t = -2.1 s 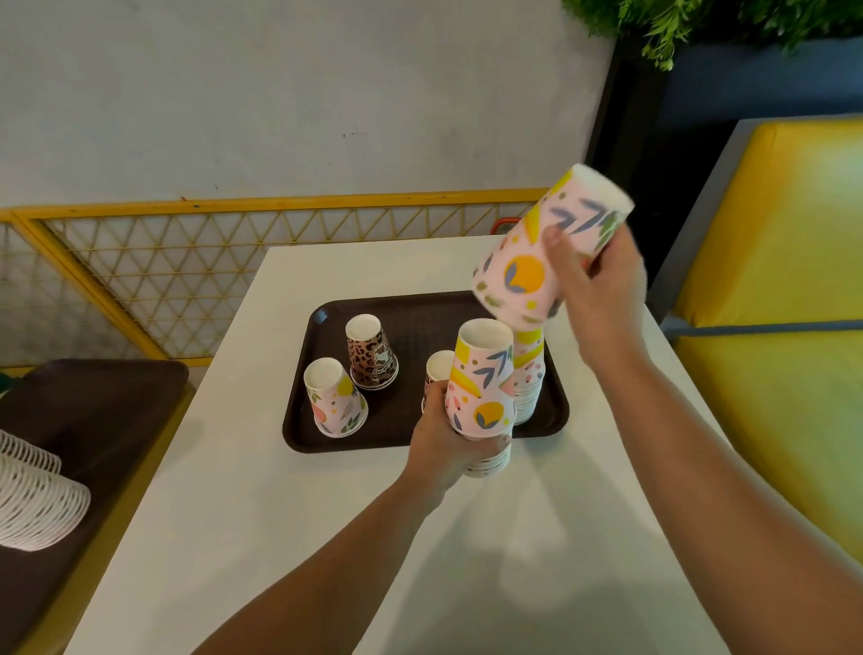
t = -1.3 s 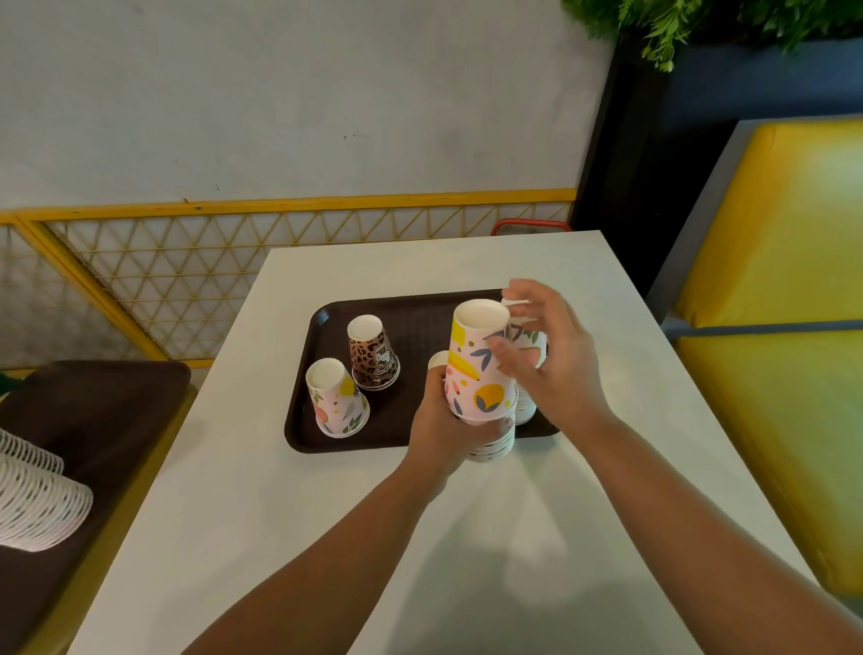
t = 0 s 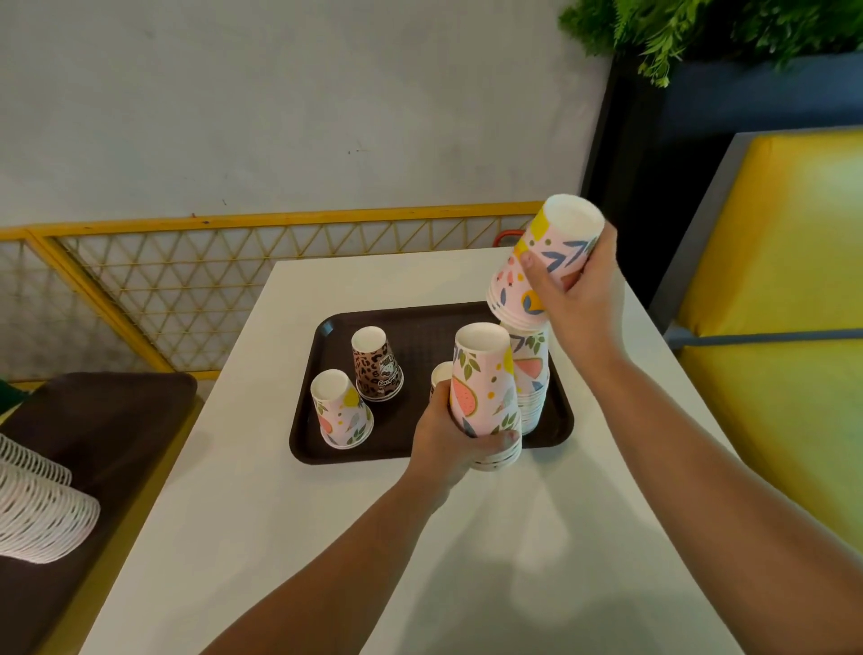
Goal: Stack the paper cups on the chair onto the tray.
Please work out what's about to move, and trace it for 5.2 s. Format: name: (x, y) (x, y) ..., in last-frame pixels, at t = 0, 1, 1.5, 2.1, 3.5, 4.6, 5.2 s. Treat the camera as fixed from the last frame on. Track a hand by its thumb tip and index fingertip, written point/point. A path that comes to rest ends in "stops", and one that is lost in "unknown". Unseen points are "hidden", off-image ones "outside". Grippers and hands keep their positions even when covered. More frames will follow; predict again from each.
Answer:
stack of pink fruit-print paper cups: (485, 392) (494, 385) (496, 388) (495, 408) (504, 370) (490, 372) (496, 354)
left hand: (514, 441)/(477, 383) (540, 447)/(492, 379) (532, 444)/(484, 381) (532, 448)/(484, 384) (535, 438)/(493, 364) (518, 428)/(482, 373) (539, 412)/(488, 346)
right hand: (523, 257)/(567, 220) (462, 362)/(506, 310) (465, 354)/(508, 305) (485, 308)/(522, 272) (469, 361)/(517, 307) (509, 268)/(555, 233) (462, 358)/(506, 294)

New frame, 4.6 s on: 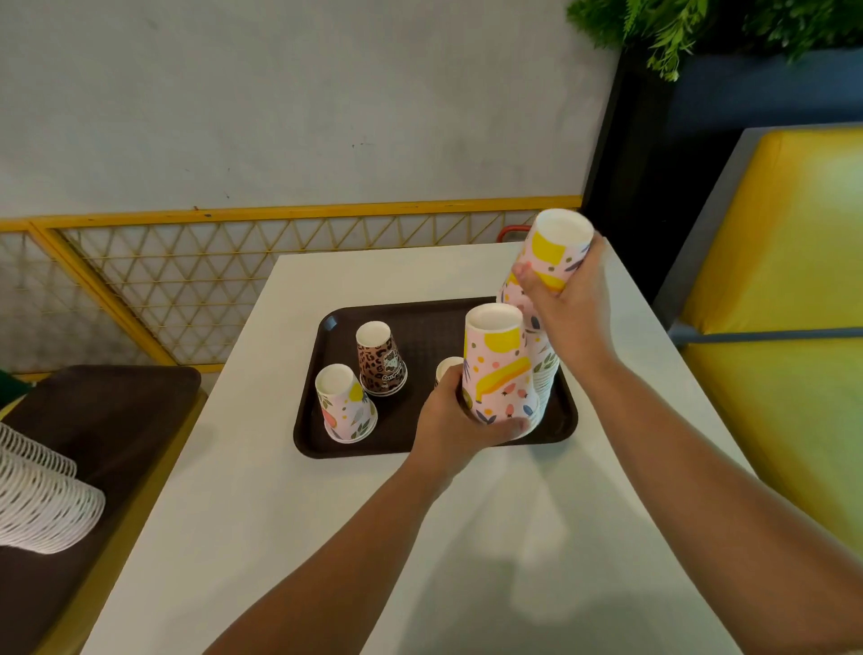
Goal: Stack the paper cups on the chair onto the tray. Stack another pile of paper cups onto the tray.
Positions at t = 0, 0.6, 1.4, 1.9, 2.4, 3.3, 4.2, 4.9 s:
stack of pink fruit-print paper cups: (496, 367) (503, 349) (500, 362) (498, 308) (571, 177) (536, 306) (532, 316) (532, 316)
left hand: (524, 424)/(487, 368) (546, 408)/(495, 341) (526, 415)/(484, 360) (537, 363)/(487, 311) (509, 232)/(485, 213) (518, 270)/(522, 275) (323, 317)/(303, 298) outside
right hand: (517, 263)/(564, 228) (469, 353)/(514, 290) (530, 200)/(590, 169) (535, 262)/(571, 224) (542, 183)/(620, 117) (505, 308)/(547, 260) (377, 310)/(377, 252) (13, 422)/(11, 372)

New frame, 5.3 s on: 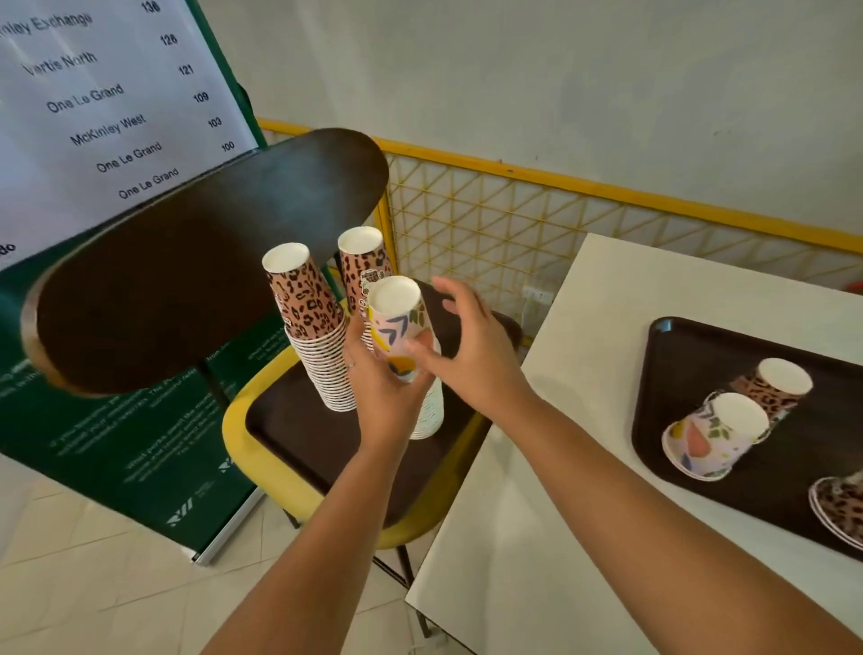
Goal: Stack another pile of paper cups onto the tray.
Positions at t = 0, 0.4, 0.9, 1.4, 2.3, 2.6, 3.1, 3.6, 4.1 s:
stack of pink fruit-print paper cups: (403, 351) (401, 342) (413, 350) (431, 345) (745, 398) (766, 401) (736, 389) (741, 391) (681, 389)
left hand: (440, 351)/(373, 305) (446, 376)/(395, 326) (448, 418)/(404, 363) (449, 415)/(406, 361) (717, 497)/(655, 407) (736, 499)/(673, 409) (708, 494)/(665, 411) (710, 496)/(677, 416) (680, 480)/(653, 404)
right hand: (403, 341)/(430, 274) (381, 335)/(415, 277) (393, 347)/(428, 291) (409, 342)/(446, 281) (759, 342)/(792, 279) (776, 343)/(798, 289) (753, 331)/(782, 290) (790, 301)/(822, 268) outside

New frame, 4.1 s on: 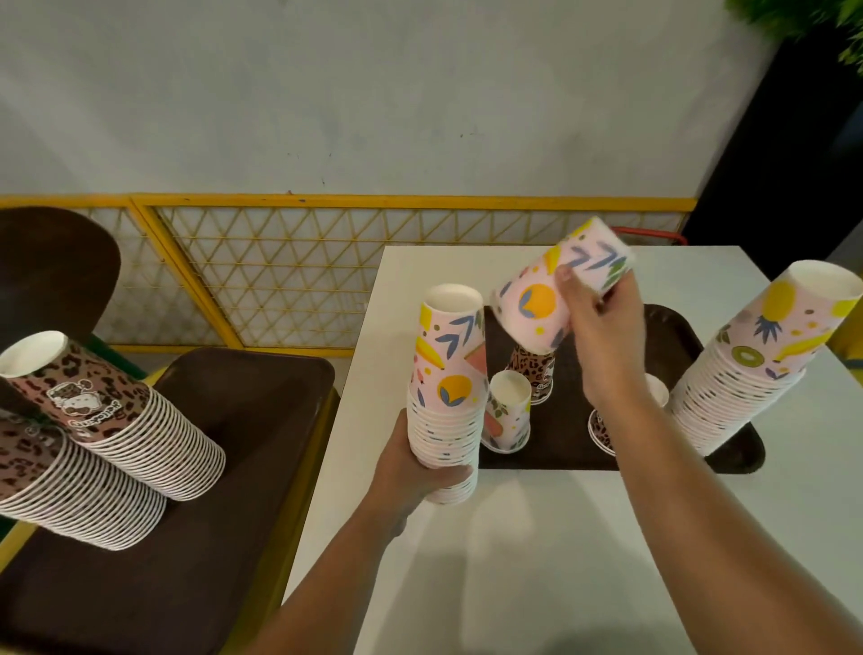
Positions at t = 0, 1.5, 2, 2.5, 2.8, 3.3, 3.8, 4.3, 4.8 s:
stack of pink fruit-print paper cups: (448, 392) (460, 381) (459, 388) (457, 394) (447, 411) (425, 391) (441, 386) (443, 419) (426, 398)
left hand: (472, 477)/(442, 408) (484, 474)/(445, 407) (484, 471)/(442, 406) (484, 467)/(442, 401) (478, 469)/(438, 406) (459, 466)/(416, 404) (473, 465)/(429, 399) (480, 469)/(434, 403) (458, 466)/(412, 411)
right hand: (552, 274)/(572, 260) (442, 332)/(462, 284) (444, 317)/(462, 266) (444, 312)/(463, 266) (480, 263)/(502, 232) (516, 316)/(550, 289) (435, 348)/(458, 294) (447, 323)/(469, 278) (513, 320)/(542, 287)

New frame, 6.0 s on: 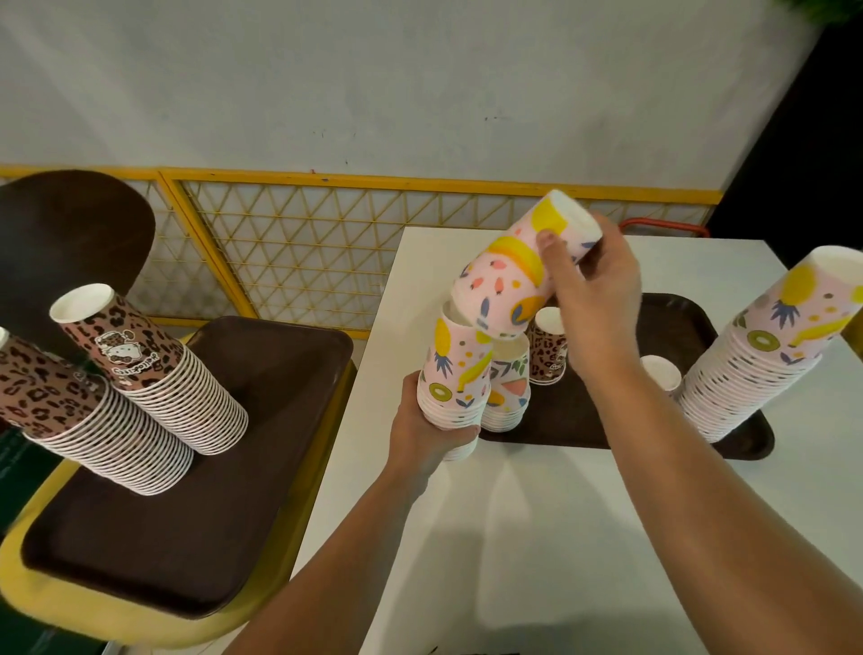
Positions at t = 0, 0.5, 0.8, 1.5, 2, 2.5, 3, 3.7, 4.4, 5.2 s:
stack of pink fruit-print paper cups: (454, 373) (448, 362) (454, 360) (463, 387) (443, 365) (452, 358) (460, 364) (445, 363) (458, 355) (442, 367)
left hand: (486, 434)/(441, 377) (478, 423)/(434, 369) (484, 421)/(439, 363) (494, 419)/(450, 362) (475, 414)/(431, 360) (491, 408)/(441, 355) (498, 415)/(451, 358) (480, 409)/(434, 363) (498, 398)/(447, 340) (476, 407)/(431, 362)
right hand: (545, 229)/(562, 213) (498, 324)/(528, 288) (465, 329)/(497, 272) (495, 275)/(517, 244) (546, 268)/(574, 243) (476, 316)/(511, 262) (448, 322)/(474, 276) (502, 312)/(536, 270) (434, 342)/(466, 283) (521, 254)/(566, 216)

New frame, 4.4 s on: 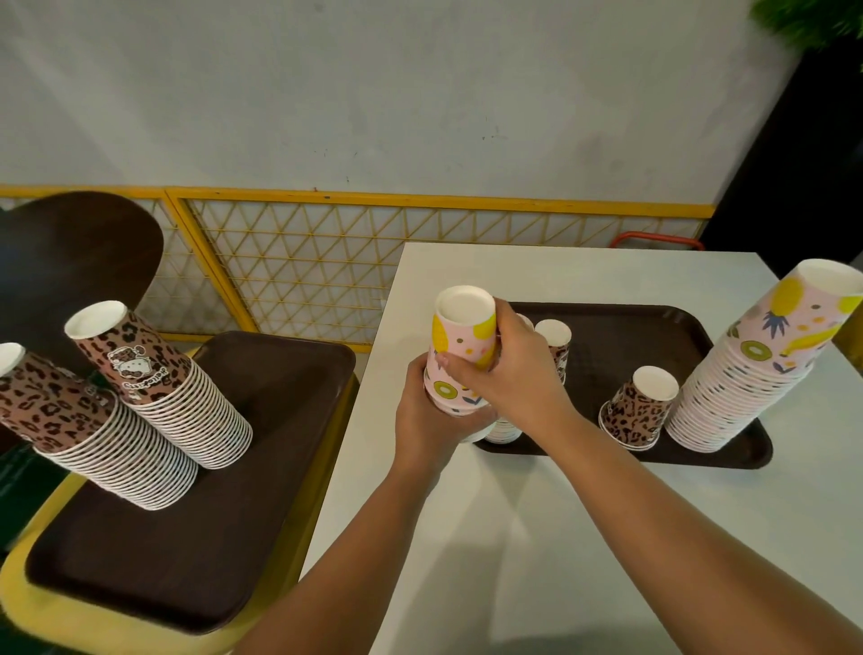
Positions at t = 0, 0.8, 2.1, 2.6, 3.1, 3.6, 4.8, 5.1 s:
stack of pink fruit-print paper cups: (460, 367) (445, 379) (460, 379) (449, 367) (444, 365) (468, 376) (451, 362) (461, 358)
left hand: (500, 409)/(450, 352) (478, 418)/(434, 374) (491, 415)/(451, 368) (487, 408)/(439, 363) (485, 414)/(444, 363) (502, 435)/(454, 368) (489, 416)/(441, 356) (494, 432)/(446, 367)
right hand: (437, 354)/(467, 298) (520, 269)/(562, 233) (463, 281)/(501, 244) (492, 295)/(540, 252) (440, 361)/(481, 291) (447, 348)/(478, 298) (421, 378)/(454, 315) (436, 356)/(465, 315)

